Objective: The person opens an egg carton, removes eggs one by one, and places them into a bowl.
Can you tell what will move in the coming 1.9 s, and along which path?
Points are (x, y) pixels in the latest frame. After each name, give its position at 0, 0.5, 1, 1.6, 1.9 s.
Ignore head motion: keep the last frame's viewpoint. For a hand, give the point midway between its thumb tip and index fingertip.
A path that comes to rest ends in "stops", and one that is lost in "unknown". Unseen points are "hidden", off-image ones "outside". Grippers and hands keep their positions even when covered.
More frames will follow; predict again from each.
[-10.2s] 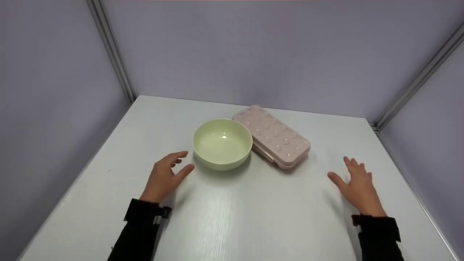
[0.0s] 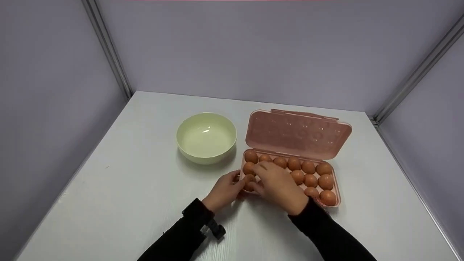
brown egg: (249, 183) (248, 183) (248, 182) (262, 161) (268, 154)
left hand: (245, 176) (237, 172) (237, 172) (240, 171) (244, 165)
right hand: (250, 177) (246, 178) (247, 178) (259, 159) (267, 152)

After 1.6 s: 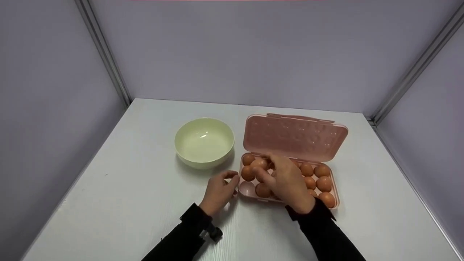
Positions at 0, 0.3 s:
right hand: (256, 163) (264, 156)

